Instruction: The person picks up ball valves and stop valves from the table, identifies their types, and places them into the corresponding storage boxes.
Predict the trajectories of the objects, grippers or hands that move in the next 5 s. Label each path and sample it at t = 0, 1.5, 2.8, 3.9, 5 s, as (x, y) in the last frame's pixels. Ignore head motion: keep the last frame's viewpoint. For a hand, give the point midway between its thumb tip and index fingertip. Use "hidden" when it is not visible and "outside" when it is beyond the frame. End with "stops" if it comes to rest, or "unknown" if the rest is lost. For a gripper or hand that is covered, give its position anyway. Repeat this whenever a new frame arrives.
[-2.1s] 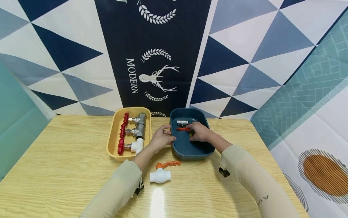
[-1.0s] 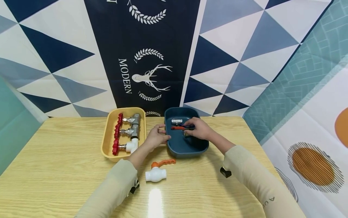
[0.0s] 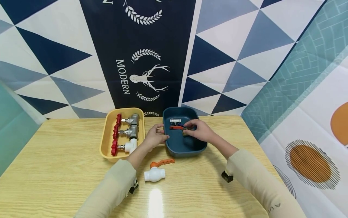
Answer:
right hand: (190, 129) (185, 138) (180, 147) (171, 157) (159, 167)

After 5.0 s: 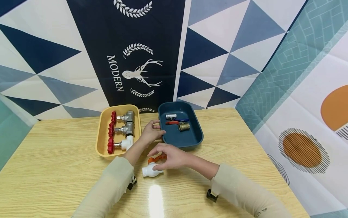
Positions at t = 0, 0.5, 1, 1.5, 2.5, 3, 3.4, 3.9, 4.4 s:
white plastic ball valve with orange lever: (152, 168) (152, 169) (152, 168) (152, 169) (152, 172) (154, 171) (156, 170) (158, 169) (160, 166)
right hand: (157, 163) (155, 166) (155, 168) (154, 171) (154, 176) (156, 175) (158, 174) (160, 173) (161, 170)

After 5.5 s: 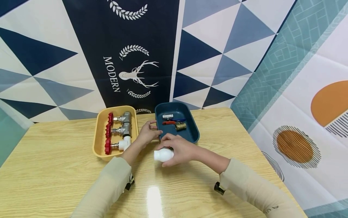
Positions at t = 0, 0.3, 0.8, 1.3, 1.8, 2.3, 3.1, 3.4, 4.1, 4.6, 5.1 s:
white plastic ball valve with orange lever: (164, 155) (168, 152) (172, 146) (174, 142) (176, 138) (175, 136) (175, 134) (174, 134) (172, 137) stops
right hand: (165, 158) (169, 155) (173, 149) (176, 144) (177, 140) (177, 138) (176, 136) (175, 136) (174, 138) stops

